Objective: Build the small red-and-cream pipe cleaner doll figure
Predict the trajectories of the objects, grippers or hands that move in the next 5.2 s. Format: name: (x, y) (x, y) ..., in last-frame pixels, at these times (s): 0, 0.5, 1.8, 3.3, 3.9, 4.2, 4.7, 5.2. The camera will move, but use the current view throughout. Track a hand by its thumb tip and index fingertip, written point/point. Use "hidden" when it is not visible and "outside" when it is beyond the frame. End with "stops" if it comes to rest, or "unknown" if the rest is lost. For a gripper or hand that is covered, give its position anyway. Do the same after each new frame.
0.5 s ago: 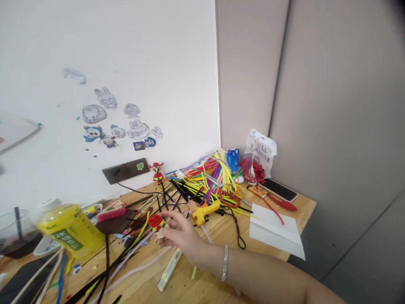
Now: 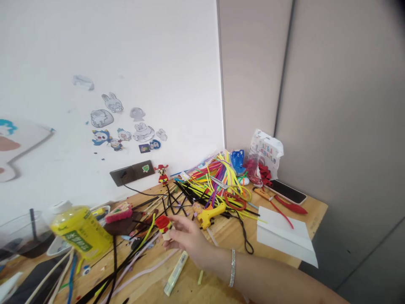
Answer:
red-and-cream pipe cleaner doll: (165, 228) (157, 241) (153, 266) (153, 270) (154, 265) (155, 266) (155, 269) (154, 265)
right hand: (167, 233)/(166, 220) (156, 256)/(157, 240) (157, 264)/(158, 261) (159, 267)/(155, 268) (158, 272)/(149, 264) (159, 271)/(149, 267) (160, 274)/(147, 271) (159, 270)/(148, 261)

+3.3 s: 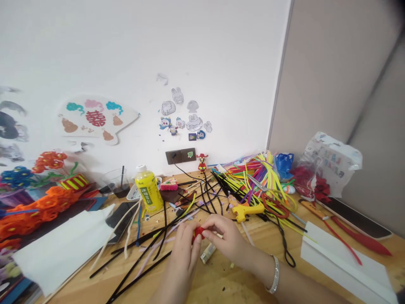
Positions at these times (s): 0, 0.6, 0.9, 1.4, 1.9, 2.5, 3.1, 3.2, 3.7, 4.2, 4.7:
right hand: (204, 233)/(200, 232) (203, 237)/(196, 227) (203, 236)/(197, 230) (205, 239)/(196, 232) (203, 235)/(196, 225) (205, 236)/(196, 229) (203, 230)/(198, 226) (203, 230)/(199, 227) (204, 229)/(200, 227) (204, 231)/(200, 231) (204, 229)/(197, 228)

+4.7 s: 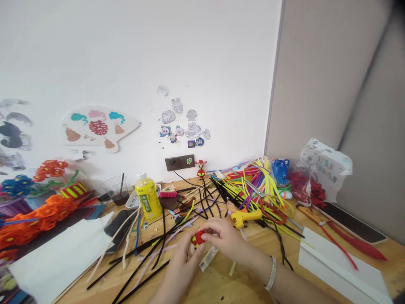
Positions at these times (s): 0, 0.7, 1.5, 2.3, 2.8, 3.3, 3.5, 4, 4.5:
red-and-cream pipe cleaner doll: (198, 239) (198, 238) (200, 241) (195, 236) (202, 235) (198, 239) (199, 237) (173, 226) (178, 229)
left hand: (205, 244)/(205, 232) (206, 248)/(199, 227) (203, 245)/(206, 240) (199, 239)/(197, 230) (207, 244)/(201, 227) (205, 245)/(201, 229) (206, 246)/(200, 228) (188, 227)/(174, 212) (187, 233)/(177, 216)
right hand: (202, 236)/(196, 235) (201, 234)/(195, 230) (203, 234)/(211, 246) (205, 227)/(201, 234) (206, 225)/(200, 226) (205, 229)/(201, 232) (207, 226)/(200, 228) (206, 239)/(199, 243) (204, 248)/(203, 253)

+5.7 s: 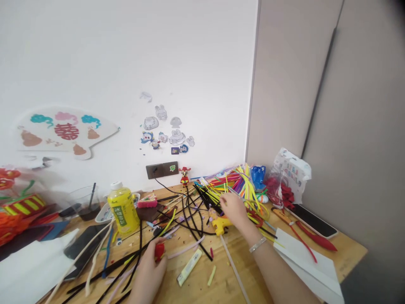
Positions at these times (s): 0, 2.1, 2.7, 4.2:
red-and-cream pipe cleaner doll: (159, 251) (169, 248) stops
blue pipe cleaner: (108, 252) hidden (74, 224) (174, 249)
long cream pipe cleaner: (79, 256) hidden (66, 225) outside
bent cream pipe cleaner: (94, 263) hidden (75, 235) outside
right hand: (223, 200)/(221, 204) (233, 196)/(232, 194) (226, 201)/(224, 201) (184, 241)/(181, 245)

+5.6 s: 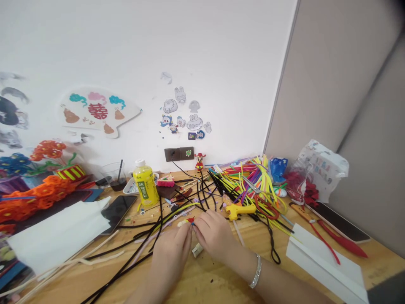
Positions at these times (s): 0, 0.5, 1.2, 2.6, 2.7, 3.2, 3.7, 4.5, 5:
blue pipe cleaner: (192, 225) (195, 222) hidden (198, 236) (198, 235) (198, 235) (196, 231) (193, 228) (192, 228)
left hand: (190, 231)/(191, 232) (191, 232)/(194, 223) (189, 236)/(197, 231) (195, 241)/(203, 239) (196, 240)/(202, 239) (196, 237)/(198, 243) (194, 232)/(199, 234) (190, 231)/(194, 230) (191, 231)/(195, 229)
right hand: (195, 226)/(196, 231) (201, 222)/(202, 227) (198, 229)/(200, 232) (201, 236)/(202, 241) (200, 235)/(201, 240) (199, 236)/(198, 240) (199, 231)/(198, 234) (195, 228)/(195, 233) (195, 228)/(194, 233)

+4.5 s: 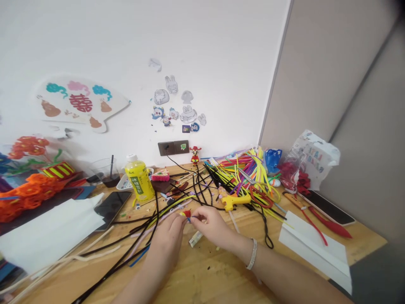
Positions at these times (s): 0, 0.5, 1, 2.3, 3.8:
blue pipe cleaner: (189, 220) (188, 220) (190, 216) (191, 220) (193, 212)
right hand: (191, 220)/(191, 225) (191, 220)/(190, 225) (193, 214)/(192, 220) (194, 217)/(193, 224) (201, 204)/(201, 213)

